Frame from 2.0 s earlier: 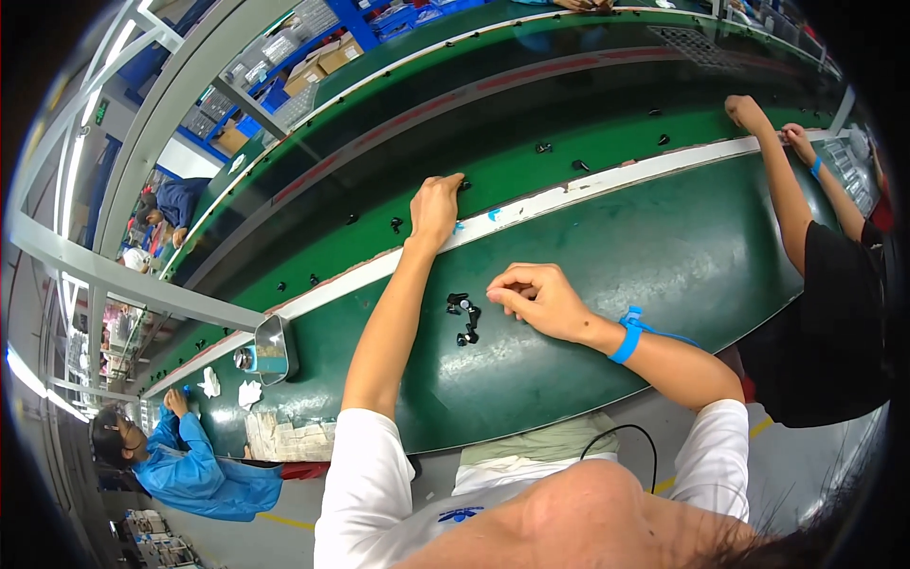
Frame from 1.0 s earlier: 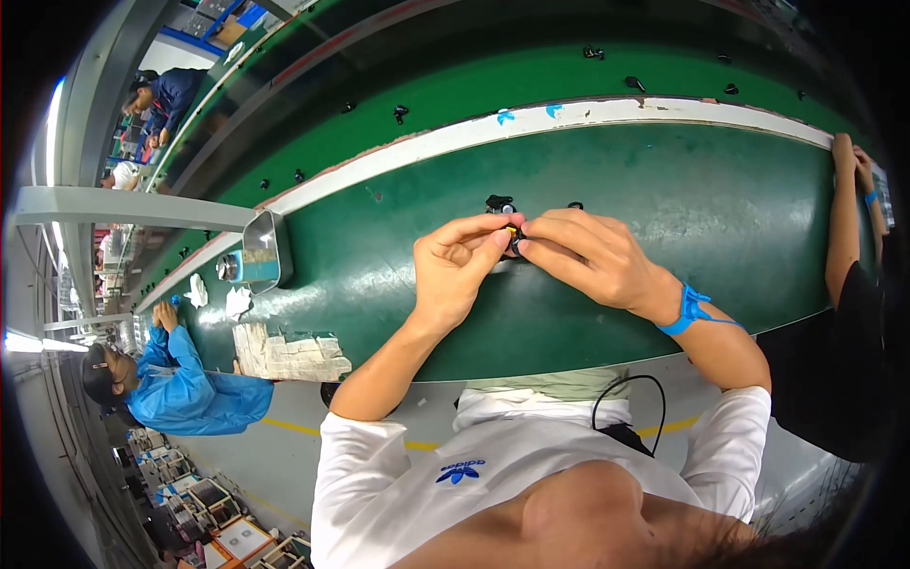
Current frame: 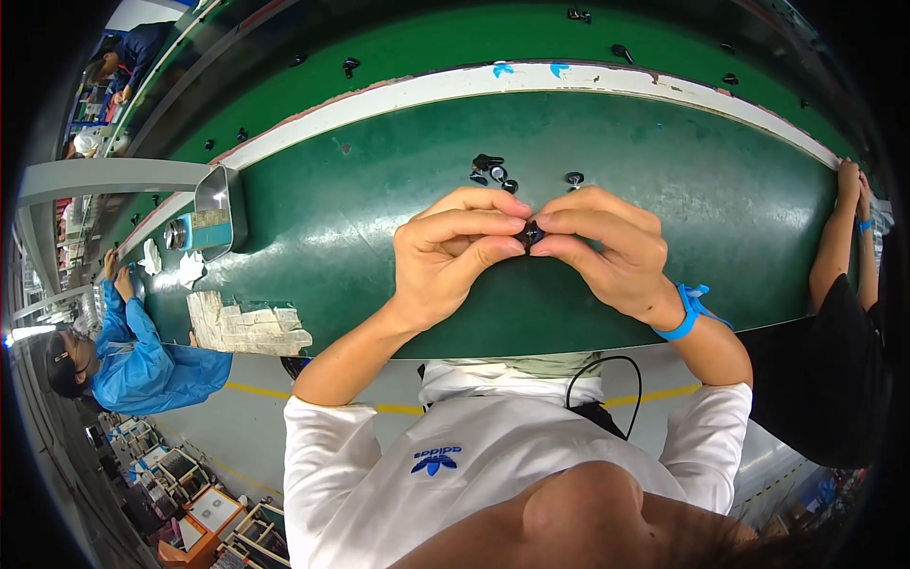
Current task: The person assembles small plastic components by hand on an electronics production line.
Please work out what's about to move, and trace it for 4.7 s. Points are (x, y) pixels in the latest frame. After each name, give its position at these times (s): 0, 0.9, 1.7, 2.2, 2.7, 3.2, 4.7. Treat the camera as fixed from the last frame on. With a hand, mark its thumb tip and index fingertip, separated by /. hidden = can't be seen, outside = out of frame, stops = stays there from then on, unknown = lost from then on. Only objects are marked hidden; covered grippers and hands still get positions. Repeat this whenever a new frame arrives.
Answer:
black earbud: (529, 235) (530, 234) (529, 234) (419, 54) (401, 56) (365, 63) (365, 63)
black earbud: (579, 16) (579, 16) (579, 16) (579, 16) (459, 31) (467, 178) (475, 197)
left hand: (510, 244)/(517, 227) (517, 252)/(519, 238) (511, 252)/(512, 240) (429, 51)/(431, 32) (478, 30)/(481, 17) (485, 198)/(489, 168) (481, 212)/(480, 187)
right hand: (539, 247)/(545, 223) (543, 251)/(540, 229) (535, 241)/(532, 229) (546, 195)/(539, 186) (562, 177)/(556, 167) (548, 203)/(537, 176) (535, 235)/(539, 175)

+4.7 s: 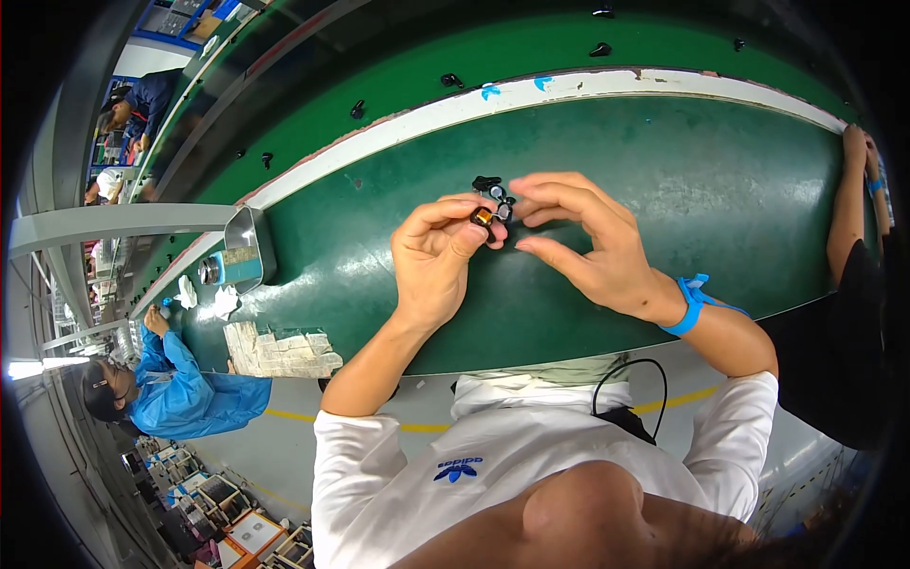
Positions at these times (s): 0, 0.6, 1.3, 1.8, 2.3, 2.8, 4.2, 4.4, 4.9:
black earbud: (489, 215) (509, 238) (514, 236) (516, 238) (519, 245) (520, 250) (521, 257) (518, 255) (511, 239)
left hand: (476, 230)/(472, 208) (505, 250)/(501, 229) (508, 256)/(502, 235) (512, 259)/(506, 236) (510, 259)/(508, 242) (514, 265)/(510, 250) (516, 274)/(512, 258) (515, 269)/(513, 256) (501, 248)/(503, 226)
right hand: (530, 246)/(523, 189) (534, 244)/(525, 231) (538, 248)/(528, 225) (536, 247)/(527, 231) (538, 259)/(530, 242) (537, 261)/(535, 249) (538, 267)/(538, 257) (533, 262)/(535, 254) (531, 241)/(520, 218)

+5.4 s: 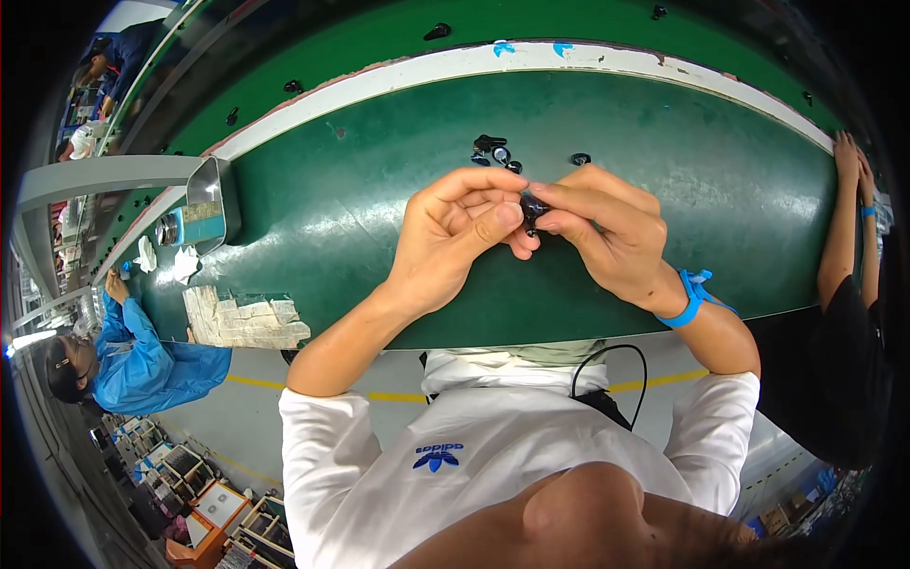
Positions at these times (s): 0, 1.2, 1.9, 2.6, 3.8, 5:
black earbud: (532, 208) (447, 126) (327, 85) (217, 83) stops
black earbud: outside outside outside outside (561, 190) (556, 208)
left hand: (509, 212)/(523, 188) (402, 151)/(441, 129) (347, 102)/(351, 81) (387, 6)/outside (506, 210)/(508, 184) (522, 230)/(525, 211)
right hand: (544, 215)/(537, 190) (565, 196)/(557, 188) (557, 195)/(552, 189) (561, 174)/(558, 167) (568, 164)/(540, 179) (553, 233)/(554, 215)

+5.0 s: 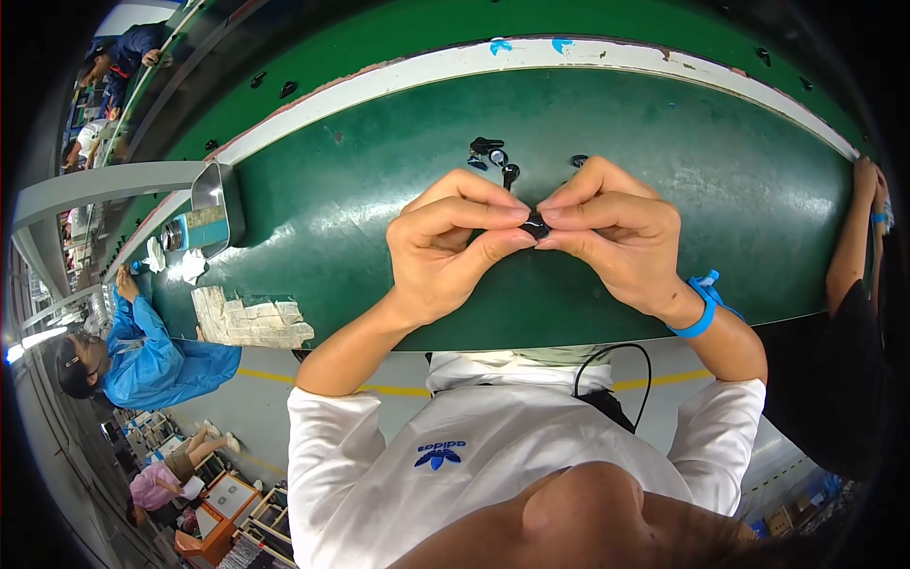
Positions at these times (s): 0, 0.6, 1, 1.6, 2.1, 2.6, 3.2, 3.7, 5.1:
black earbud: (536, 225) (526, 235) (523, 241) (356, 32) (358, 12) stops
black earbud: (579, 161) (579, 161) (579, 161) (579, 161) (579, 161) (556, 177) (522, 203) (532, 215) (533, 228)
left hand: (516, 237)/(518, 219) (520, 250)/(514, 241) (510, 232)/(510, 220) (374, 36)/(364, 15) (451, 19)/outside (520, 211)/(535, 178) (514, 221)/(516, 185) (513, 227)/(518, 207) (517, 240)/(516, 228)
right hand: (548, 240)/(548, 222) (545, 248)/(548, 239) (538, 231)/(537, 225) (569, 153)/(557, 147) (586, 172)/(575, 139) (539, 205)/(534, 186) (550, 216)/(538, 191) (549, 224)/(546, 207) (548, 238)/(547, 221)

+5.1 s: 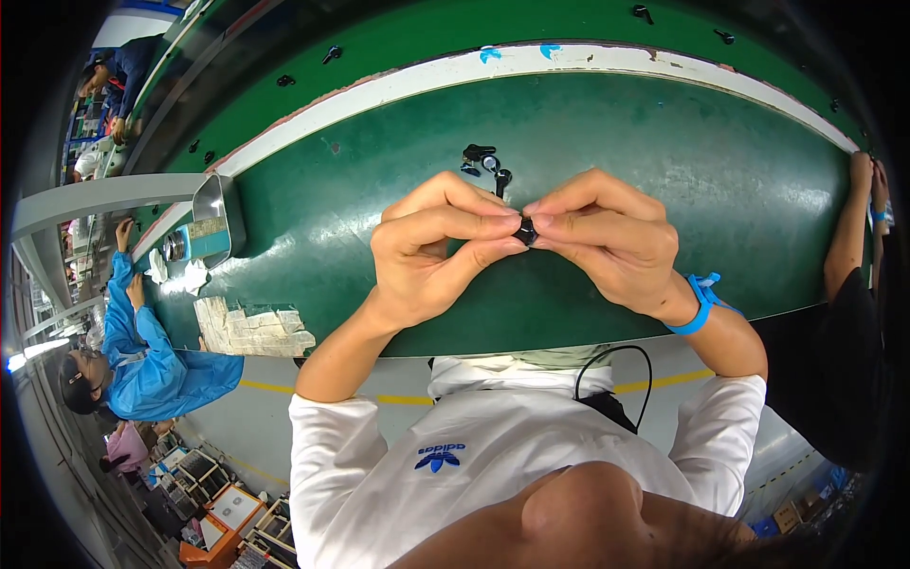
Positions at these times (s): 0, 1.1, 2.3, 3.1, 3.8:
black earbud: (525, 230) (518, 216) (535, 236) (441, 73) (311, 63)
left hand: (510, 243)/(509, 231) (507, 228)/(509, 208) (515, 254)/(514, 234) (431, 91)/(432, 77) outside
right hand: (541, 239)/(538, 223) (540, 219)/(534, 212) (545, 244)/(540, 225) (533, 187)/(525, 173) (558, 156)/(548, 146)

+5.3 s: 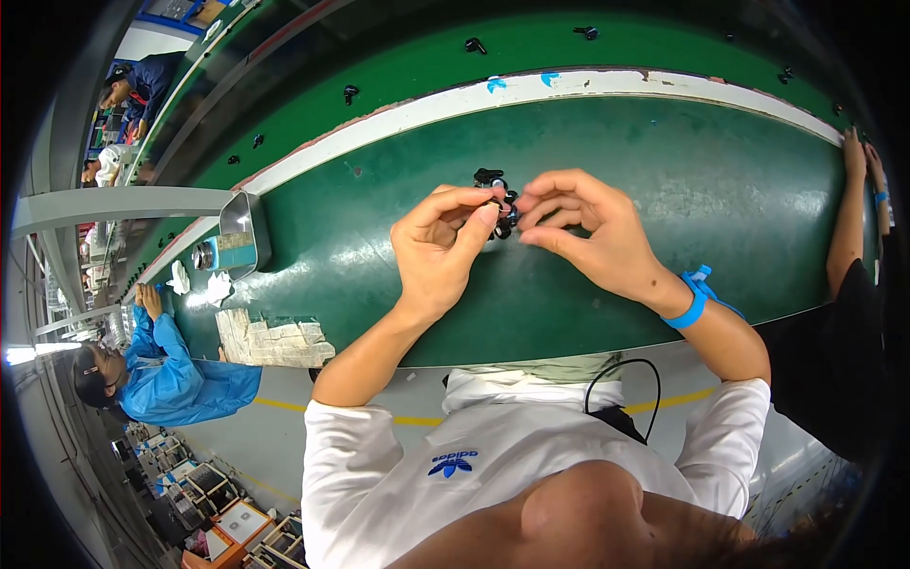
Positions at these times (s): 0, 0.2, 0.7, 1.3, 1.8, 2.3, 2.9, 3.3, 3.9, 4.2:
black earbud: (505, 213) (514, 214) (518, 221) (519, 232) (520, 242) (520, 250) (519, 259) (520, 240) (399, 188) (384, 193)
left hand: (492, 214)/(496, 198) (495, 218)/(492, 199) (507, 230)/(504, 208) (509, 246)/(508, 226) (516, 259)/(508, 247) (515, 261)/(504, 257) (513, 265)/(505, 263) (513, 245)/(506, 237) (386, 185)/(401, 160) (377, 190)/(399, 169)
right hand: (535, 225)/(524, 204) (538, 211)/(522, 209) (540, 232)/(526, 211) (541, 242)/(534, 224) (539, 254)/(535, 239) (539, 258)/(535, 243) (535, 262)/(536, 253) (539, 238)/(530, 230) (558, 188)/(538, 187) (556, 194)/(538, 193)

